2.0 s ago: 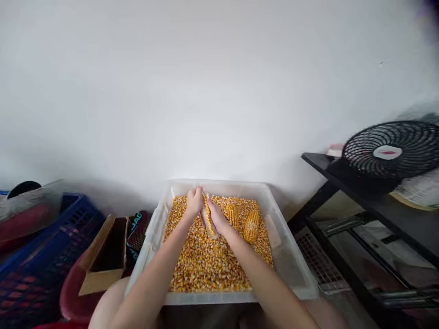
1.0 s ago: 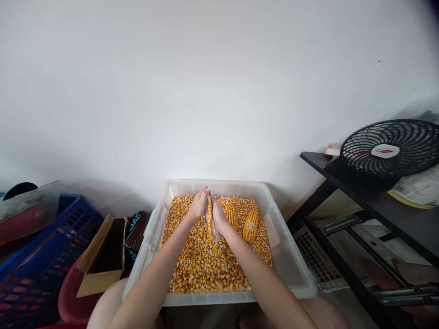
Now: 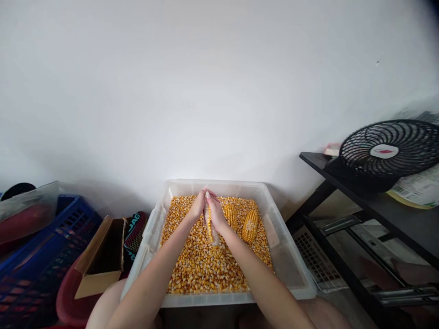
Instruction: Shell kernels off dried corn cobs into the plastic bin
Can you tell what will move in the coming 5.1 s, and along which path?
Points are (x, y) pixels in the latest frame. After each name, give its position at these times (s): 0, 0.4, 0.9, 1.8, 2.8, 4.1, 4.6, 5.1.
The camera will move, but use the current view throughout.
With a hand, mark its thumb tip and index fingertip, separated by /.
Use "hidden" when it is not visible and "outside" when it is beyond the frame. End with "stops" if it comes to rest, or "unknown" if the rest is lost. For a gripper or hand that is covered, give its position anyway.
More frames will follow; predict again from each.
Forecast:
pale, mostly shelled corn cob: (210, 222) (211, 222) (207, 216) (201, 209) (191, 204) (200, 211) (190, 204) (197, 199)
left hand: (207, 188)/(216, 197) (207, 188)/(215, 196) (200, 186)/(208, 194) (195, 188)/(199, 193) (179, 186)/(180, 191) (188, 184)/(186, 190) unknown
right hand: (207, 195)/(199, 197) (211, 194)/(204, 193) (201, 198)/(197, 200) (205, 199)/(198, 210) (195, 208)/(196, 212) (211, 194)/(205, 207) (194, 213)/(193, 202) (218, 188)/(209, 193)

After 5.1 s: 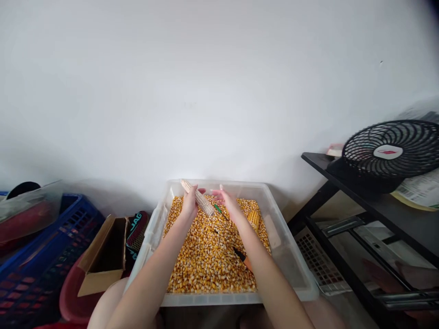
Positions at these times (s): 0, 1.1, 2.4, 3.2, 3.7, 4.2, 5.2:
pale, mostly shelled corn cob: (199, 198) (204, 200) (230, 197) (232, 201) (227, 197) (231, 195) (234, 195)
orange-handled screwdriver: (243, 258) (258, 239) hidden (248, 206) (268, 195) (270, 196) (249, 191)
left hand: (199, 184)/(199, 187) (206, 189)/(207, 192) (229, 203)/(233, 188) (232, 212)/(235, 195) (234, 187)/(230, 187) (231, 173)/(231, 180) (236, 174)/(236, 183)
right hand: (220, 188)/(210, 192) (253, 238)/(246, 226) unknown

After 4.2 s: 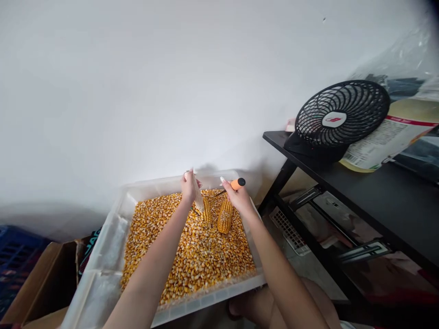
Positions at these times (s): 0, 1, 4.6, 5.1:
orange-handled screwdriver: (229, 188) (208, 188) (201, 193) (206, 192)
right hand: (223, 183)/(223, 191) (201, 182)/(206, 188) (194, 189)/(197, 192) (200, 185)/(202, 190)

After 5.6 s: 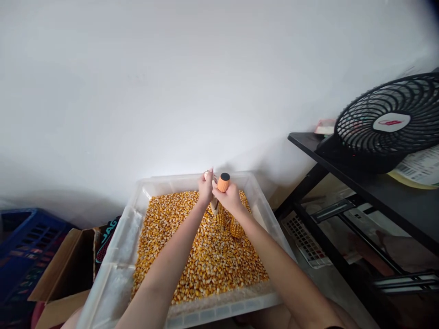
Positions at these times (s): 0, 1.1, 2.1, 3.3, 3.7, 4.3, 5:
pale, mostly shelled corn cob: (213, 195) (212, 195) (211, 195) (212, 193) (213, 190) (212, 192) (206, 185)
orange-handled screwdriver: (220, 193) (220, 194) (219, 196) (219, 195) (220, 194) (221, 194) (220, 213)
left hand: (212, 169)/(211, 180) (211, 170)/(212, 178) (209, 171)/(211, 177) (213, 171)/(214, 179) (215, 172)/(213, 179) (214, 172)/(212, 179) (207, 163)/(201, 167)
right hand: (213, 186)/(215, 189) (213, 187)/(213, 187) (213, 187)/(215, 189) (213, 188)/(215, 187) (213, 188)/(214, 188) (213, 188)/(214, 187) (232, 182)/(234, 187)

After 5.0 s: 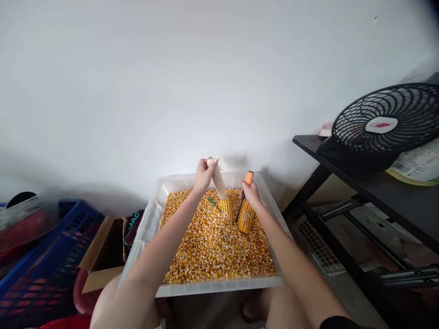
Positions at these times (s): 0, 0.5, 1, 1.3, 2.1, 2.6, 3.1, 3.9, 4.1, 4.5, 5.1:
orange-handled screwdriver: (230, 205) (229, 215) (229, 208) (204, 221) (196, 230) stops
full yellow corn cob: (225, 208) (225, 208) (225, 208) (225, 208) (221, 204) (217, 185) (186, 190) (179, 191) (179, 192) (180, 193) (181, 196)
small green-handled tool: (213, 202) (213, 202) (213, 202) (213, 202) (213, 202) (213, 202) (213, 202) (215, 186) (214, 184) (210, 188) (210, 191)
right hand: (241, 180)/(242, 184) (219, 208)/(222, 208) (223, 202)/(223, 202) (227, 199)/(230, 201) (219, 207)/(222, 205) (220, 184)/(224, 178) (196, 196)/(199, 183) (208, 187)/(208, 195) (207, 184)/(205, 192) (201, 189)/(199, 189) (201, 190)/(201, 192)

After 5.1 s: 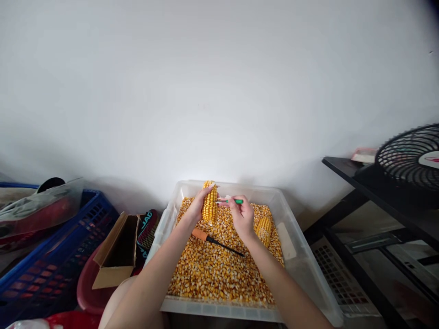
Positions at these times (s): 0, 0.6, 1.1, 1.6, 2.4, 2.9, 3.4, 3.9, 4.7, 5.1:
left hand: (212, 186)/(219, 187) (209, 187)/(217, 192) (210, 188)/(216, 195) (207, 186)/(217, 187) (198, 182)/(217, 185) (210, 186)/(217, 189) (212, 187)/(216, 192) (216, 191)/(217, 193) (220, 194)/(218, 190) (215, 188)/(216, 192)

